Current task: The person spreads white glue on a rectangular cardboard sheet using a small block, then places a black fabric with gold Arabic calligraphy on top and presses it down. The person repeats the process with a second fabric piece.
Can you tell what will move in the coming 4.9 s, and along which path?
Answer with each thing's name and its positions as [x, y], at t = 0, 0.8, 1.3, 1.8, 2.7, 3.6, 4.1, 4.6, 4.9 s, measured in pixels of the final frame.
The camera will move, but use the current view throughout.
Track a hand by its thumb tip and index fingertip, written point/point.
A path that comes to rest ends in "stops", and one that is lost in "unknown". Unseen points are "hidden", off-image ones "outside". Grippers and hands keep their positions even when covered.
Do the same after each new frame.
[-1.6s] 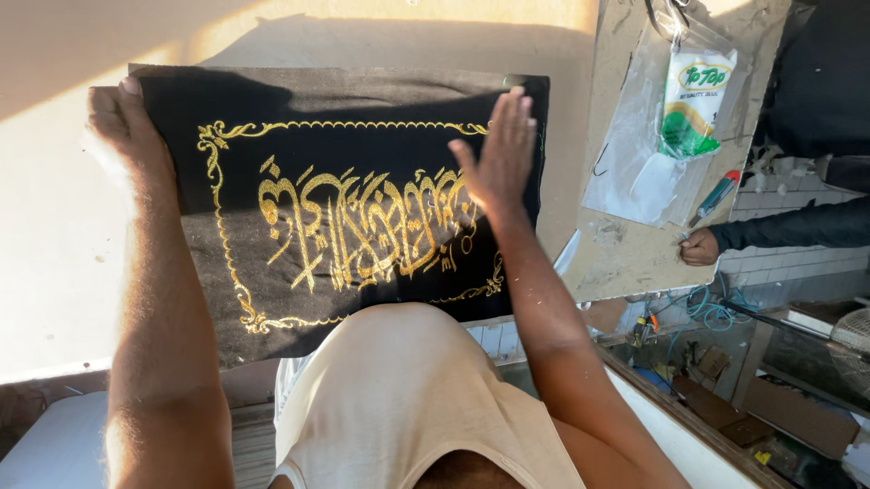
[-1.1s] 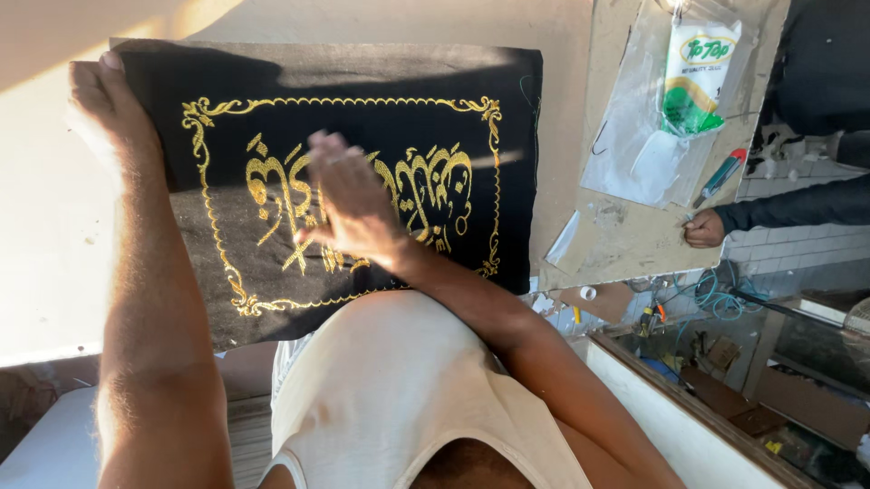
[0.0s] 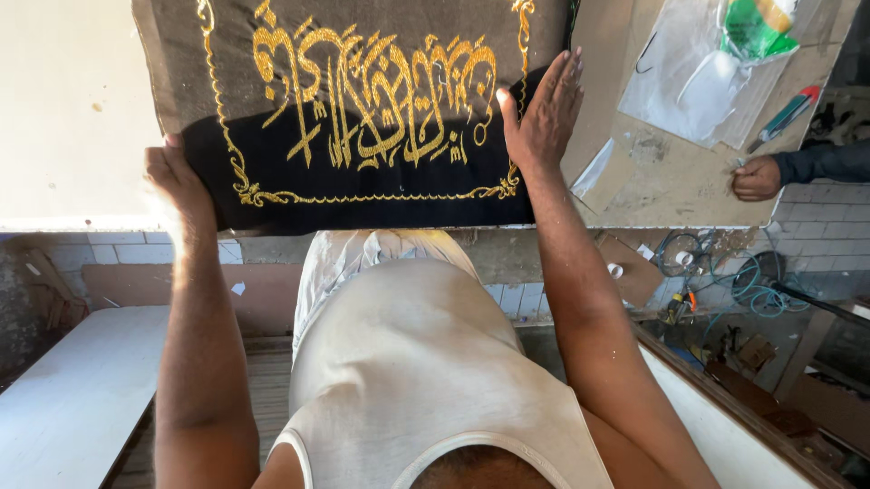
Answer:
black fabric panel with gold calligraphy: [364, 88] [366, 102] [366, 103] [365, 108] [371, 97] stops
left hand: [164, 121]/[179, 155] [169, 151]/[191, 182] [172, 154]/[186, 186] [172, 157]/[185, 181] [194, 158]/[183, 162] [507, 226]/[481, 167] [508, 223]/[482, 173] [509, 224]/[482, 167] [501, 224]/[481, 166]
right hand: [498, 86]/[569, 46] [555, 141]/[556, 162] [554, 143]/[553, 164] [364, 188]/[391, 101] [479, 186]/[545, 154] [451, 199]/[443, 118] unknown

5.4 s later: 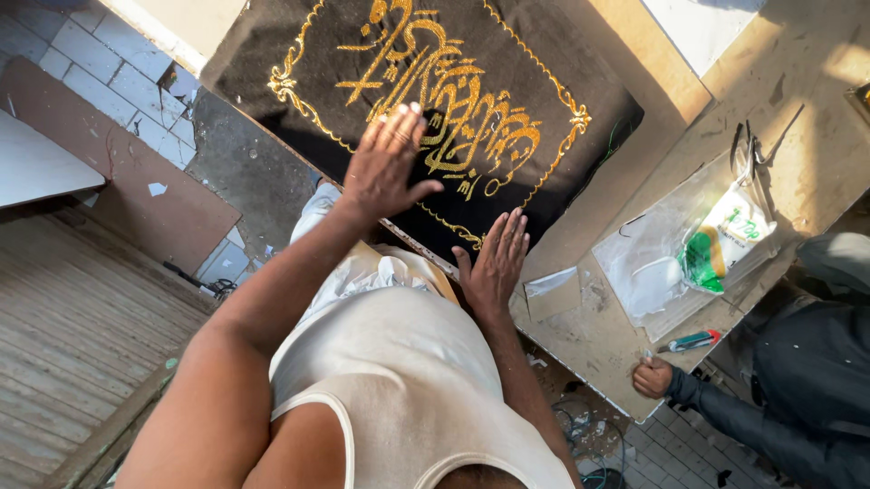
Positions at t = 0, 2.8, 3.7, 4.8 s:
black fabric panel with gold calligraphy: [435, 102] [435, 102] [454, 96] [453, 81]
left hand: [440, 183]/[414, 116] [258, 81]/[204, 4] outside outside
right hand: [457, 246]/[507, 215] outside [310, 133]/[325, 73] [464, 41]/[534, 14]

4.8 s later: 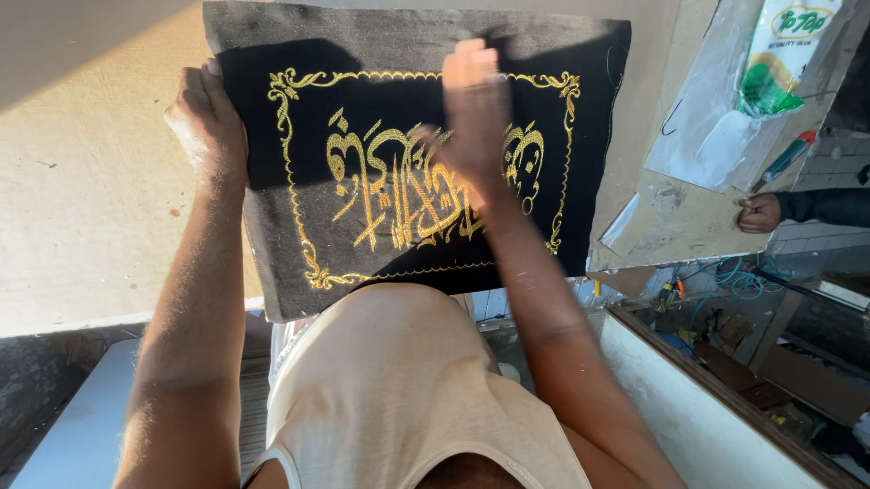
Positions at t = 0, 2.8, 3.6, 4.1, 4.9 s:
black fabric panel with gold calligraphy: [424, 170] [421, 171] [407, 176] [411, 169] [420, 157]
left hand: [206, 42]/[218, 80] [201, 89]/[209, 99] [273, 296]/[277, 303] [270, 300]/[275, 303] [267, 300]/[270, 305]
right hand: [405, 124]/[449, 43] [318, 317]/[277, 261] [248, 138]/[224, 60] [333, 339]/[271, 287] [314, 281]/[268, 186]

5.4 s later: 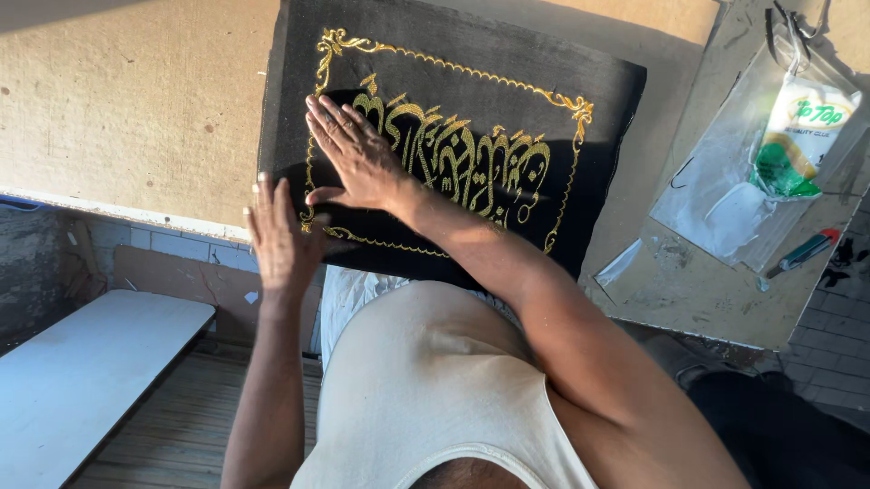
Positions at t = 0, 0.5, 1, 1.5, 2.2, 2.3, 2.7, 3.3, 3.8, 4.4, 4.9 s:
left hand: [309, 213]/[276, 183] [345, 225]/[285, 181] [464, 163]/[439, 86] [345, 49]/outside [385, 51]/outside [371, 49]/outside [334, 209]/[279, 163] [311, 219]/[268, 179] [387, 249]/[333, 200] [368, 251]/[322, 209] [283, 242]/[268, 230]
right hand: [302, 197]/[314, 96] [538, 93]/[614, 53] [550, 94]/[625, 57] [552, 94]/[621, 60] [557, 97]/[620, 61] [558, 99]/[620, 64] [560, 105]/[621, 70] [355, 241]/[358, 181] [452, 258]/[509, 214] [511, 296]/[563, 273] [547, 295]/[571, 280]

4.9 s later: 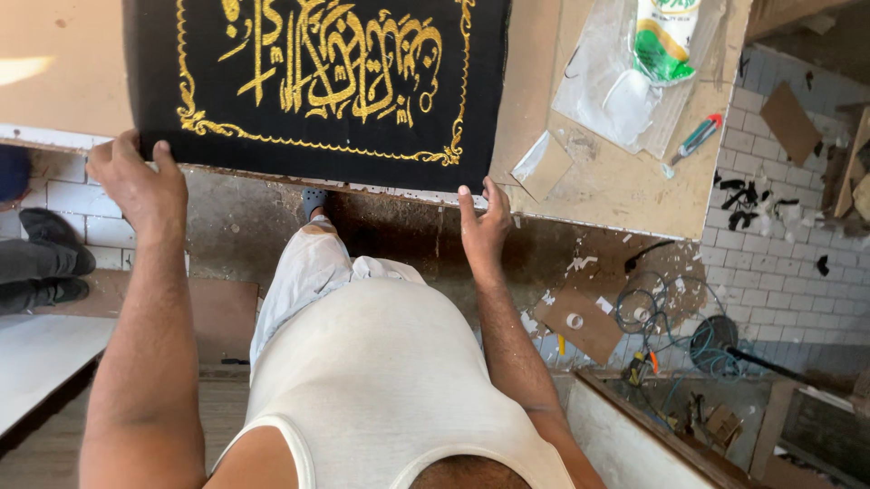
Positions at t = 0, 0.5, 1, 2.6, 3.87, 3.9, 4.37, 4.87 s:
black fabric panel with gold calligraphy: [324, 52] [314, 59] [310, 107] outside hidden hidden hidden hidden
rectangular brown cardboard sheet: hidden hidden outside outside [329, 66] [329, 68] [307, 85] [318, 89]
small glue spreader block: [542, 166] [542, 166] [542, 166] [542, 166] [542, 166] [542, 166] [553, 177] [655, 72]
left hand: [160, 151]/[139, 136] [135, 118]/[122, 140] [296, 220]/[292, 221] outside [169, 195]/[124, 90] [168, 197]/[123, 91] [189, 221]/[109, 164] [323, 283]/[278, 256]
right hand: [462, 192]/[486, 180] [467, 188]/[492, 177] [485, 234]/[492, 235] [423, 281]/[439, 292] [520, 214]/[547, 193] [527, 210]/[561, 193] [539, 195]/[592, 165] [664, 94]/[672, 82]

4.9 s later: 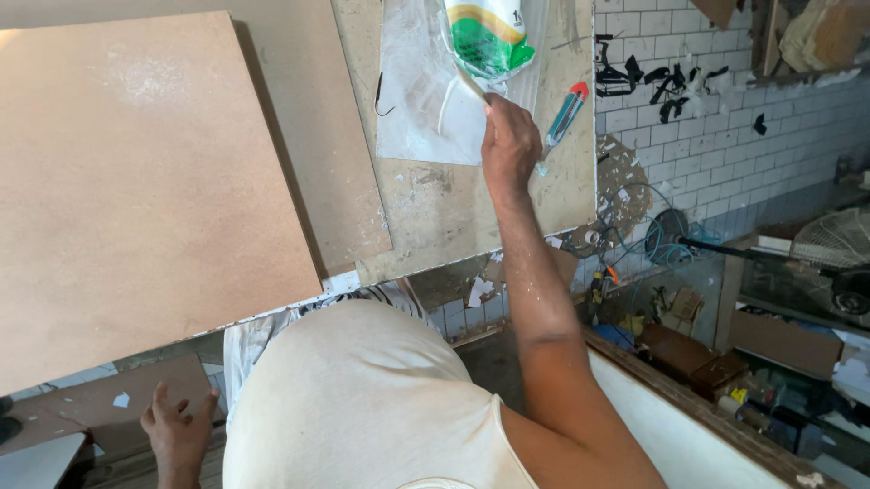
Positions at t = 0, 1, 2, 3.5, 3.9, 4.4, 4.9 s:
rectangular brown cardboard sheet: [116, 190] [83, 183] [111, 220] [97, 243] [85, 276] [134, 250] [120, 254]
small glue spreader block: [472, 86] [329, 266] outside [338, 370] [303, 342] [274, 346] [183, 330]
left hand: [215, 396]/[155, 387] outside outside [119, 399]/[140, 396] [30, 366]/[31, 356] [23, 327]/outside [26, 329]/outside
right hand: [488, 111]/[490, 98] [340, 278]/[331, 262] outside [345, 398]/[358, 369] [307, 371]/[310, 357] [289, 379]/[292, 362] [203, 368]/[208, 360]

